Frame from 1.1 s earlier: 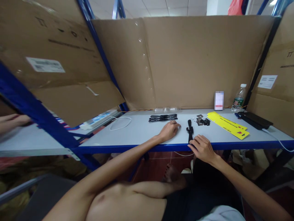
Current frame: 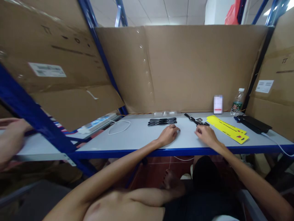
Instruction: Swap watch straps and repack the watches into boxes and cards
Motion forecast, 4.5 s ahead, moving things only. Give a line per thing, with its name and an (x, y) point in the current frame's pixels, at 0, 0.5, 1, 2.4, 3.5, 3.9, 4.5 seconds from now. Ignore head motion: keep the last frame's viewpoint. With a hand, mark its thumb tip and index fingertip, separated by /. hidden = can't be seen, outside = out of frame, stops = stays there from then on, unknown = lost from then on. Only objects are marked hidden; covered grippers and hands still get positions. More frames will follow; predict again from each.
black wristwatch: (192, 119) (192, 118) (192, 119) (186, 117) stops
black watch strap with case: hidden hidden (166, 122) (182, 131) stops
small grey watch body: hidden hidden hidden hidden hidden (199, 117) (182, 124)
left hand: (176, 131)/(180, 130) (174, 131)/(179, 128) (160, 126)/(163, 124) (179, 133)/(179, 131) (177, 134)/(176, 133) (177, 133)/(178, 132) (177, 132)/(178, 131)
right hand: (196, 130)/(197, 131) (191, 116)/(189, 114) (197, 116)/(197, 115) (184, 119)/(184, 119) (196, 121)/(199, 118) (198, 118)/(198, 117) (183, 125)/(181, 123)

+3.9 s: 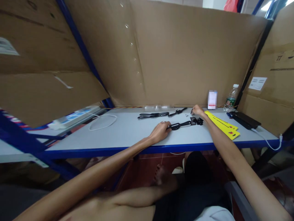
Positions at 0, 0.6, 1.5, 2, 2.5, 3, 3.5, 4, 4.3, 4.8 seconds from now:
small grey watch body: (192, 114) (175, 121) (178, 127) stops
left hand: (169, 129)/(170, 128) (169, 129)/(171, 127) (172, 130)/(173, 128) (172, 130)/(173, 128) (172, 130)/(172, 128) (171, 130)/(173, 126) (168, 131)/(177, 130) (167, 131)/(177, 130) (167, 131)/(176, 130) (167, 132)/(174, 124)
right hand: (192, 114)/(192, 113) (176, 122)/(174, 120) (178, 124)/(177, 125) (178, 125)/(177, 127) (179, 131)/(176, 127) (179, 133)/(178, 127) (178, 133)/(178, 127) (187, 109)/(187, 109) (198, 118)/(200, 118) (193, 121)/(196, 120)

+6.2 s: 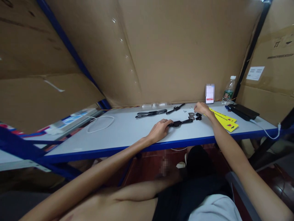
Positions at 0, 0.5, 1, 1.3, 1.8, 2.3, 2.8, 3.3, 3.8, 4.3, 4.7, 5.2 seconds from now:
right hand: (196, 112)/(195, 111) (196, 114)/(195, 114) (177, 119)/(177, 119) (175, 122)/(175, 122) (176, 124)/(175, 124) (177, 124)/(175, 124) (177, 121)/(175, 123) (178, 123)/(176, 124) (178, 122)/(176, 124) (176, 123)/(175, 124) (176, 117)/(175, 118) (180, 114)/(178, 116)

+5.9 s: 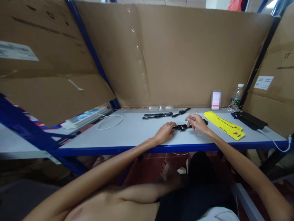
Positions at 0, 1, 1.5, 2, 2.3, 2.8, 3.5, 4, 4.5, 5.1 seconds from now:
left hand: (172, 130)/(177, 128) (172, 130)/(177, 128) (172, 130)/(177, 127) (172, 130)/(177, 128) (172, 130)/(177, 128) (172, 130)/(177, 127) (178, 131)/(175, 129) (178, 130)/(175, 132) stops
right hand: (187, 119)/(186, 121) (184, 126)/(181, 126) (181, 127)/(183, 128) (183, 128)/(182, 127) (182, 128)/(182, 128) (182, 128)/(184, 127) (188, 127)/(188, 126) unknown

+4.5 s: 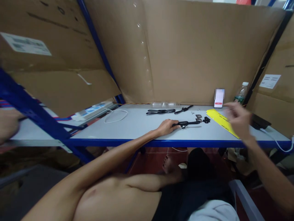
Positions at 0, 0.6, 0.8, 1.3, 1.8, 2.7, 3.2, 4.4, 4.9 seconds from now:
black watch strap with case: (184, 124) (182, 124) (182, 124) (184, 124) (183, 122) (182, 122) (182, 122) (177, 123) (178, 122)
left hand: (180, 126)/(176, 129) (181, 126)/(177, 128) (180, 126)/(178, 128) (180, 126)/(177, 127) (181, 128)/(175, 124) stops
right hand: (207, 117)/(206, 115) (184, 128)/(186, 125) (184, 128)/(186, 126) (192, 125)/(193, 123) (191, 123)/(193, 122) (190, 124)/(192, 122) (189, 124)/(192, 122) (178, 126)/(181, 124) (179, 123)/(181, 123)

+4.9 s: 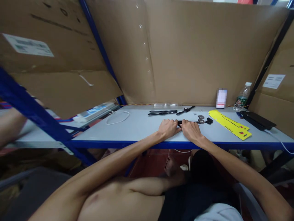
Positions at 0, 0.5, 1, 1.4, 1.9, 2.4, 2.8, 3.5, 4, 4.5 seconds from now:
black watch strap with case: (180, 123) (185, 125) (184, 125) (184, 126) (183, 126) (183, 126) (182, 125) (181, 125) (183, 124) (187, 118)
left hand: (184, 127)/(175, 125) (185, 129)/(176, 125) (186, 129)/(175, 127) (186, 130)/(175, 128) (185, 130)/(175, 128) (186, 130)/(175, 127) (185, 129)/(175, 127) (183, 129)/(175, 127) (184, 128)/(174, 127) (183, 125)/(177, 117)
right hand: (182, 124)/(183, 124) (192, 125)/(193, 125) (190, 127)/(191, 125) (188, 128)/(190, 126) (188, 128)/(190, 126) (188, 127)/(190, 127) (188, 124)/(189, 126) (183, 128)/(184, 128) (190, 124)/(192, 122) (197, 119)/(197, 118)

